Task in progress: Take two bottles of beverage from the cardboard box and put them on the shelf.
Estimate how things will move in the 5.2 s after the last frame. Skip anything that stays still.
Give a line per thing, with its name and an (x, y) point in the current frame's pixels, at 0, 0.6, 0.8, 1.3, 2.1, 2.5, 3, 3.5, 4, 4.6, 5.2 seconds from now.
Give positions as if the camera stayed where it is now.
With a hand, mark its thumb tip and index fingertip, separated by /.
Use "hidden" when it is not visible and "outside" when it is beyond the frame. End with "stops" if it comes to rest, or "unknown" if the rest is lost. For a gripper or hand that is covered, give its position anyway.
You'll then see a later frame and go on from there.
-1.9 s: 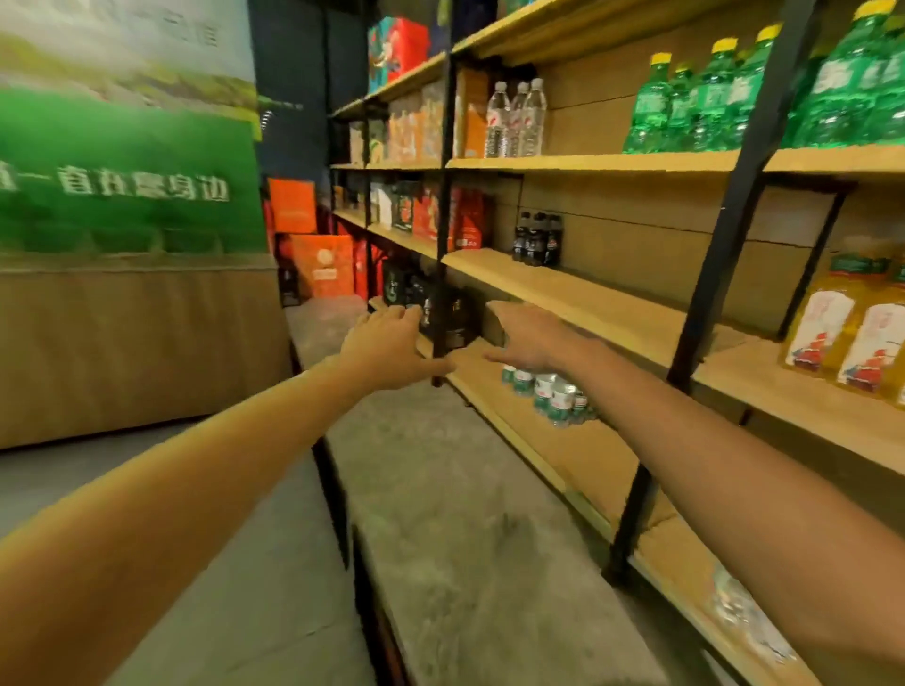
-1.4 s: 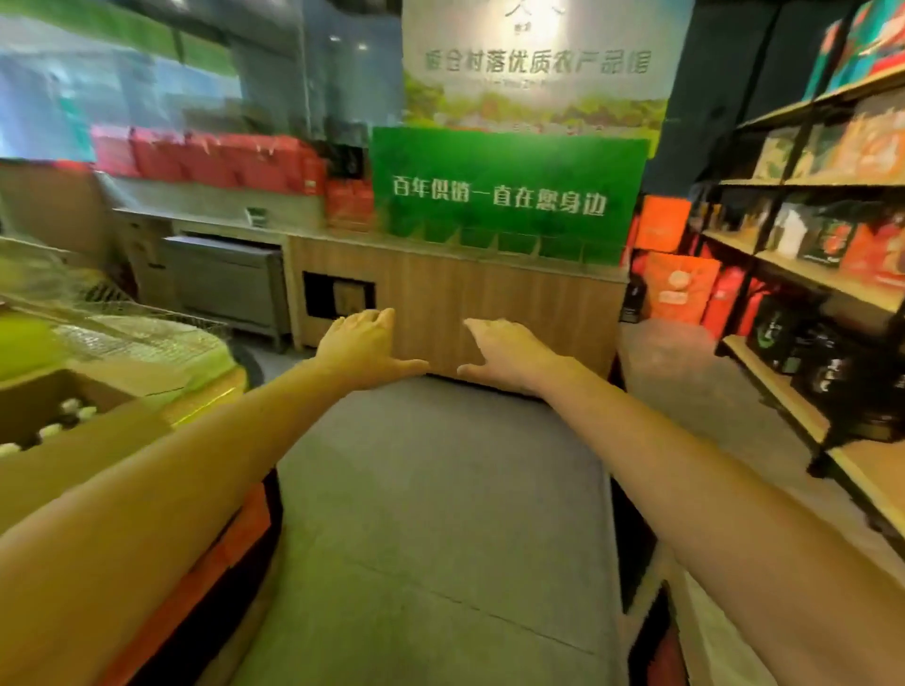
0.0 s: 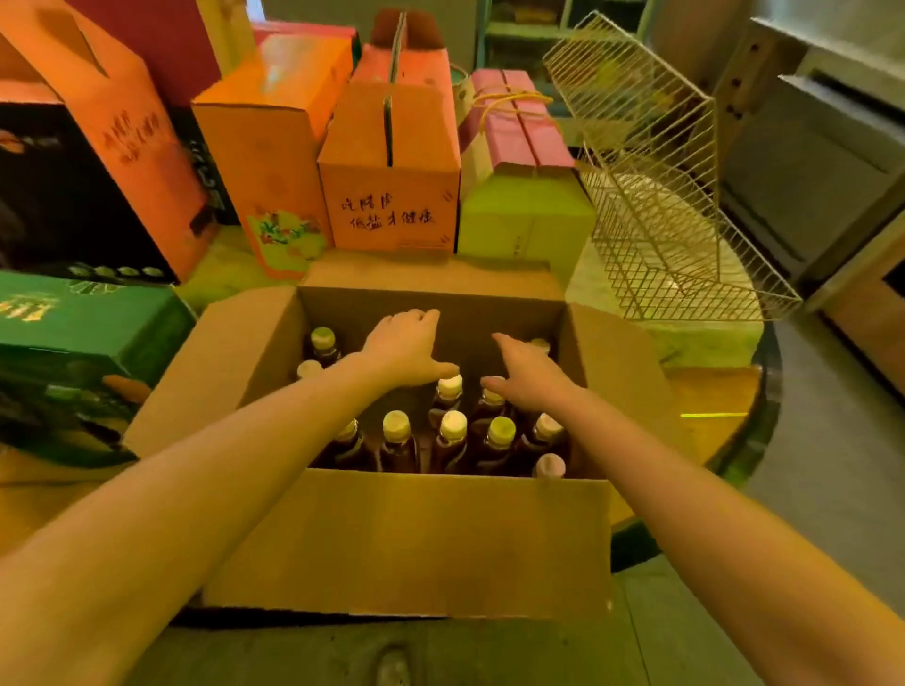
Nescafe coffee bottle: (447, 400) (447, 400) (446, 398) (434, 384) (419, 207) (587, 158) outside hidden hidden hidden hidden
Nescafe coffee bottle: (488, 409) (488, 406) (485, 403) (476, 389) (506, 207) (742, 192) hidden hidden hidden hidden hidden
left hand: (462, 364)/(437, 302) (458, 417)/(456, 391) (460, 417)/(461, 395) (448, 391)/(450, 382) (440, 151)/(441, 143) (644, 87)/(654, 90) unknown
right hand: (480, 378)/(495, 329) (482, 424)/(487, 400) (478, 424)/(477, 399) (463, 402)/(467, 388) (496, 184)/(496, 168) (731, 134)/(735, 132) unknown

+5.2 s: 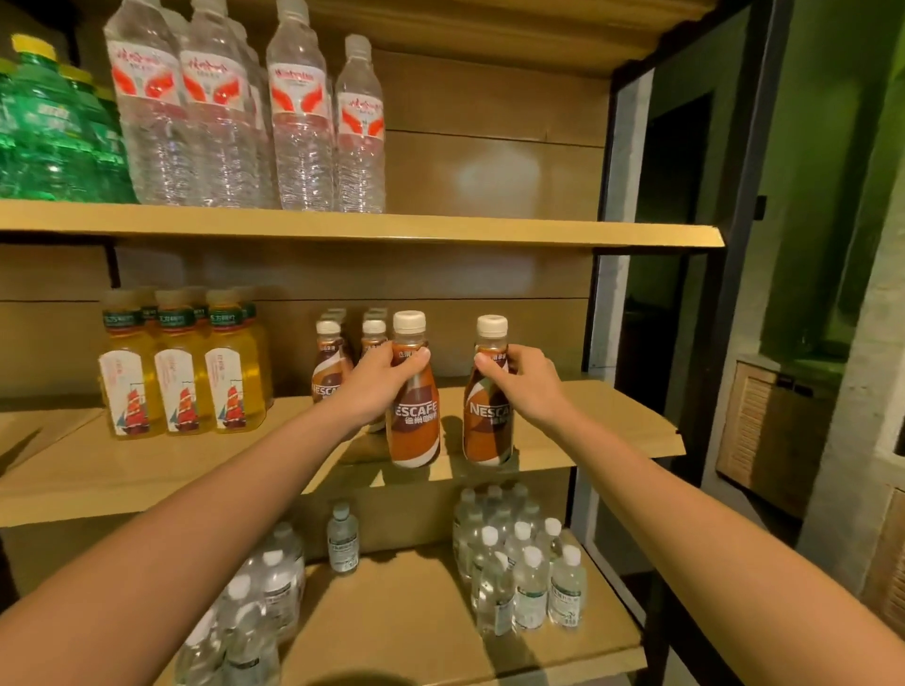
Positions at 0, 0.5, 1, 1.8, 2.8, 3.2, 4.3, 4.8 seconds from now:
Nescafe coffee bottle: (412, 396) (456, 375) (458, 375) (445, 366) (453, 350) (453, 350) hidden hidden
Nescafe coffee bottle: (488, 396) (494, 381) (495, 378) (476, 367) (482, 355) (482, 355) hidden hidden
left hand: (430, 347)/(428, 345) (463, 343)/(459, 343) (472, 373)/(452, 358) (453, 401)/(430, 406) (470, 394)/(440, 367) (372, 414)/(339, 365) unknown
right hand: (475, 355)/(479, 356) (485, 351)/(486, 353) (484, 370)/(497, 358) (469, 402)/(485, 410) (481, 383)/(502, 362) (382, 400)/(399, 366) unknown

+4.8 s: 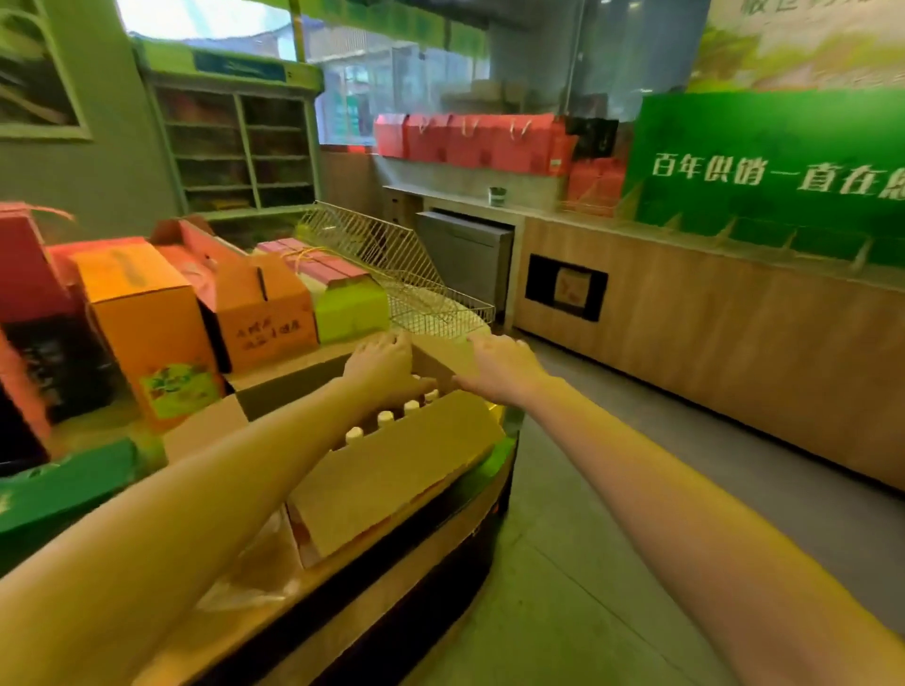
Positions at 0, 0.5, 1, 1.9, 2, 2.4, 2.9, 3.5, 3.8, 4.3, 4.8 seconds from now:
Nescafe coffee bottle: (355, 438) (355, 438) (355, 438) (329, 448) (328, 447) (324, 415) (326, 301) (358, 233) (383, 229) (629, 282) hidden
Nescafe coffee bottle: (386, 421) (386, 421) (386, 421) (350, 431) (351, 430) (348, 400) (351, 301) (393, 229) (444, 230) (745, 319) hidden
left hand: (442, 374)/(409, 335) (347, 393)/(314, 366) (339, 454)/(308, 429) (339, 471)/(326, 465) (340, 469)/(326, 463) (333, 431)/(324, 429) (314, 304)/(308, 302) (356, 221)/(357, 223) (399, 207)/(400, 209) (684, 243)/(685, 245) unknown
right hand: (448, 374)/(468, 338) (357, 391)/(355, 362) (346, 446)/(332, 426) (352, 463)/(342, 457) (352, 462)/(342, 457) (344, 430)/(336, 426) (332, 314)/(325, 311) (382, 220)/(375, 215) (442, 208)/(439, 205) (771, 273)/(765, 265) unknown

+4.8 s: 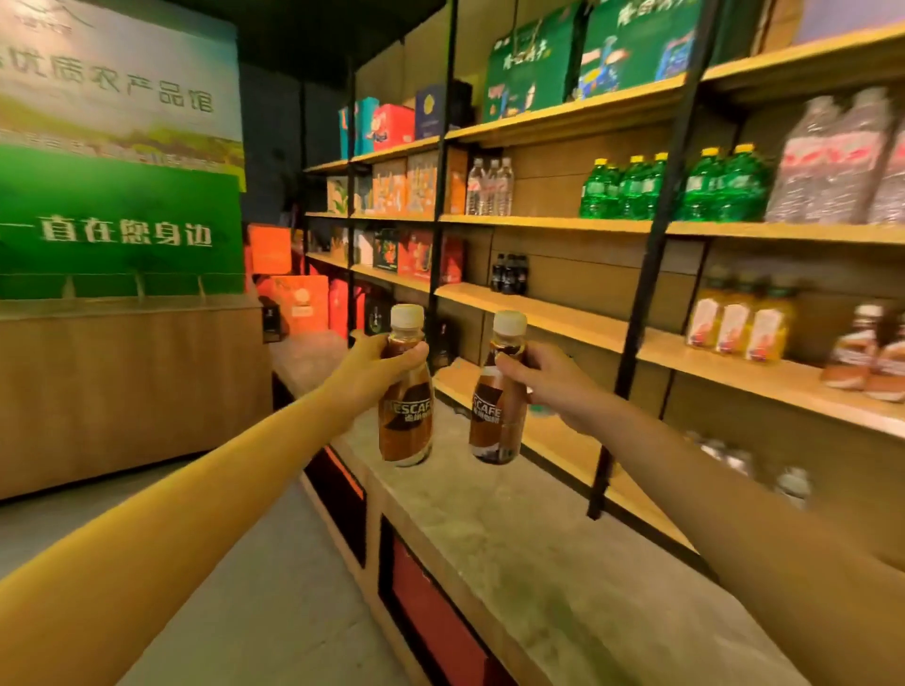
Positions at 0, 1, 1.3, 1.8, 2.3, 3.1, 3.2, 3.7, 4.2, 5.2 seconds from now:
Nescafe coffee bottle: (406, 392) (881, 397) outside outside outside outside outside outside hidden hidden
Nescafe coffee bottle: (499, 393) outside outside outside outside outside outside hidden hidden hidden
left hand: (423, 349)/(427, 349) outside outside outside outside outside outside (744, 359)/(714, 322) (274, 451)/(197, 399) unknown
right hand: (492, 354)/(487, 349) outside outside outside outside outside outside (767, 344)/(767, 314) (325, 407)/(322, 341) unknown

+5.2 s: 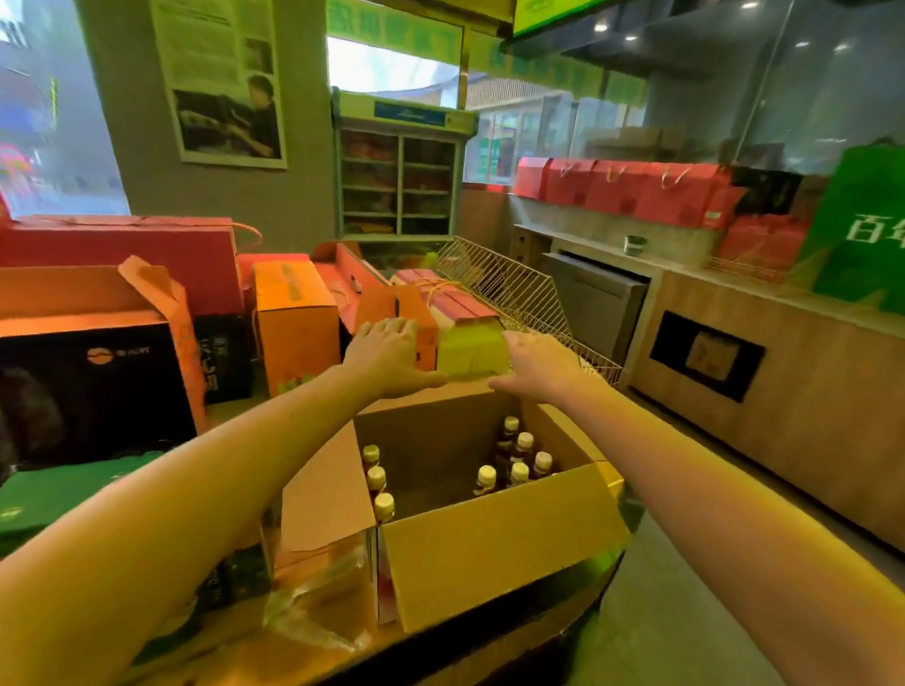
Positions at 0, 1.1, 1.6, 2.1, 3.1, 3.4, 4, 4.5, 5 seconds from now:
Nescafe coffee bottle: (484, 482) (484, 482) (479, 490) (468, 480) (466, 304) (547, 307) hidden hidden hidden
Nescafe coffee bottle: (518, 475) (518, 475) (502, 477) (487, 468) (505, 308) (609, 320) hidden hidden hidden
left hand: (448, 375)/(415, 320) (490, 483)/(475, 450) (494, 500)/(484, 482) (479, 490)/(476, 471) (478, 289)/(482, 287) (573, 285)/(576, 287) unknown
right hand: (482, 379)/(500, 337) (518, 488)/(502, 464) (503, 499)/(495, 490) (480, 489)/(471, 481) (501, 304)/(499, 293) (610, 296)/(611, 290) unknown

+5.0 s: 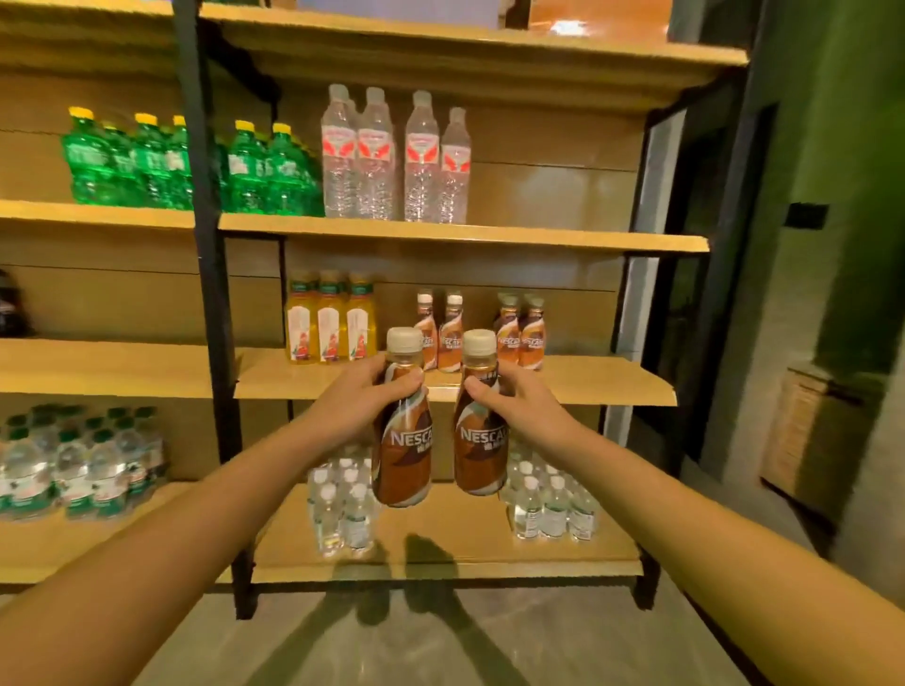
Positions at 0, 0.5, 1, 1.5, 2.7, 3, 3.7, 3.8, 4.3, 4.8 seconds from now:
Nescafe coffee bottle: (403, 424) (495, 387) (526, 341) (524, 342) (511, 345) (508, 345) (506, 347) (506, 347) (502, 344) (502, 341)
Nescafe coffee bottle: (481, 419) (537, 386) (559, 344) (550, 346) (540, 345) (537, 346) (538, 345) (538, 344) (532, 343) (531, 341)
left hand: (426, 368)/(429, 374) (513, 344)/(517, 347) (541, 307)/(542, 312) (539, 313)/(542, 314) (530, 366)/(504, 354) (524, 365)/(502, 351) (520, 367)/(502, 359) (520, 366)/(501, 357) (516, 363)/(499, 356) (517, 362)/(496, 348)
right hand: (463, 379)/(457, 369) (530, 352)/(524, 347) (555, 316)/(549, 313) (545, 320)/(542, 318) (530, 365)/(546, 353) (530, 365)/(542, 350) (527, 363)/(532, 356) stops

